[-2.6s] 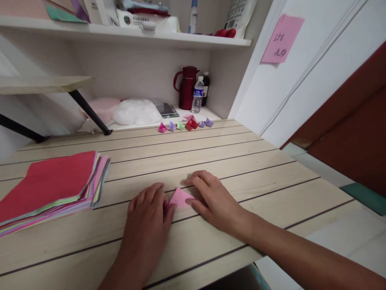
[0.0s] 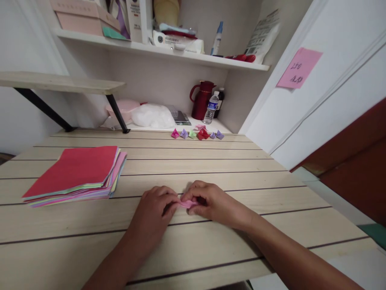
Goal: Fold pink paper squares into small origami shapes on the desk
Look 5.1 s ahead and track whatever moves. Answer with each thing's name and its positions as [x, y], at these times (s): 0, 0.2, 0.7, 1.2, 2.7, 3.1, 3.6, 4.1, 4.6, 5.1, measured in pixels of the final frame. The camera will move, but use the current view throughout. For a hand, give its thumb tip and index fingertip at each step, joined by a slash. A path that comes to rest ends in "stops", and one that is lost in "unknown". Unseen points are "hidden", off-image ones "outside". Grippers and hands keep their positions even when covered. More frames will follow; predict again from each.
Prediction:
small folded pink paper: [187, 204] [183, 205] [183, 204] [185, 206] [206, 176] [228, 198] [222, 218] [195, 229] [195, 234] [199, 234]
left hand: [177, 203]/[183, 206] [178, 205]/[183, 206] [175, 206]/[182, 205] [178, 203]/[180, 206] [213, 197]/[203, 186] [224, 213]/[221, 190] [207, 218]/[205, 197] [183, 228]/[189, 216] [187, 233]/[188, 221] [185, 245]/[194, 232]
right hand: [191, 212]/[182, 204] [191, 207]/[182, 204] [190, 211]/[181, 203] [191, 202]/[180, 203] [208, 178]/[205, 182] [231, 200]/[227, 197] [224, 219]/[227, 214] [207, 229]/[199, 227] [202, 226]/[195, 224] [209, 231]/[195, 225]

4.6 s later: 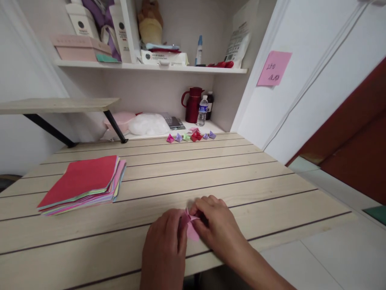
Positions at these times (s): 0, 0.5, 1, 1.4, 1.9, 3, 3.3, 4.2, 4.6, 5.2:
left hand: [183, 224]/[183, 214] [184, 236]/[190, 224] [183, 235]/[192, 222] [185, 234]/[192, 222] [185, 234]/[192, 224] [184, 236]/[193, 227] [182, 237]/[191, 225] [184, 231]/[188, 225] [182, 225]/[184, 223] [182, 225]/[183, 220]
right hand: [198, 219]/[192, 217] [204, 223]/[192, 218] [205, 224]/[189, 213] [207, 221]/[192, 209] [206, 224]/[190, 219] [205, 234]/[195, 232] [203, 232]/[197, 225] [203, 223]/[199, 225] [199, 218]/[200, 222] [199, 225]/[196, 220]

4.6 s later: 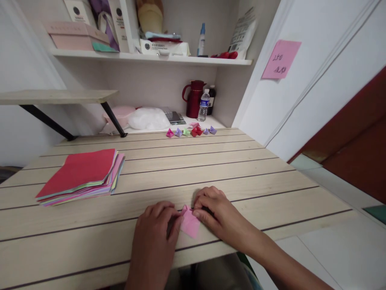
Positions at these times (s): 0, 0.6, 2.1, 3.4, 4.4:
small folded pink paper: [190, 223] [190, 222] [189, 244] [202, 202] [191, 239]
left hand: [178, 217]/[181, 216] [178, 217]/[179, 213] [173, 260]/[186, 244] [191, 207]/[195, 207] [194, 221]/[204, 223]
right hand: [195, 212]/[196, 215] [195, 218]/[192, 214] outside/[188, 233] [200, 209]/[198, 218] [207, 243]/[192, 235]

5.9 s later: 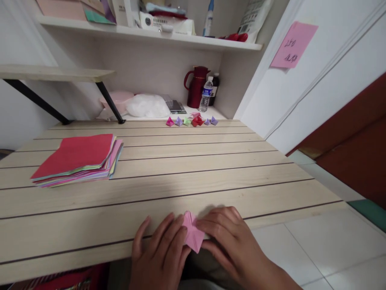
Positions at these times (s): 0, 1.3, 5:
small folded pink paper: [193, 233] [191, 223] [181, 141]
left hand: [181, 247]/[188, 231] [183, 219]/[178, 219] [183, 141]/[184, 148]
right hand: [203, 242]/[193, 226] [204, 218]/[189, 212] [184, 141]/[189, 151]

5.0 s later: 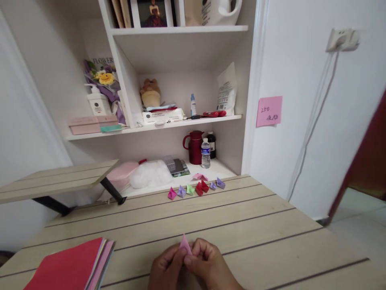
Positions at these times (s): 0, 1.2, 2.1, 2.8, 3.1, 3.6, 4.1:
small folded pink paper: [185, 246] [189, 273] [188, 262] [184, 264] outside stops
left hand: [187, 249]/[191, 254] [188, 269]/[190, 289] [181, 260]/[194, 267] [180, 261]/[180, 261] [180, 258]/[180, 260] [169, 254]/[170, 251] [173, 260]/[175, 260]
right hand: [187, 262]/[198, 266] [185, 270]/[194, 271] [194, 255]/[197, 252] [192, 245]/[187, 242] [194, 237]/[189, 245] outside outside

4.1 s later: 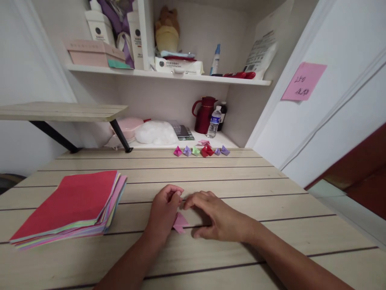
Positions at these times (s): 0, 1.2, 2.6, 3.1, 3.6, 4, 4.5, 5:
small folded pink paper: [180, 222] [195, 195] [200, 187] [199, 188] [196, 189] [190, 188] [192, 192] [194, 199]
left hand: [183, 191]/[183, 192] [194, 194]/[192, 197] [194, 190]/[191, 190] [195, 191]/[193, 189] [195, 191]/[198, 201] [189, 186]/[192, 184] [188, 187]/[194, 178] [196, 194]/[201, 182]
right hand: [196, 239]/[188, 214] [197, 188]/[198, 194] [203, 182]/[203, 188] [202, 183]/[202, 191] [200, 185]/[203, 194] [202, 184]/[196, 194] [205, 183]/[191, 187] [203, 189]/[194, 191]

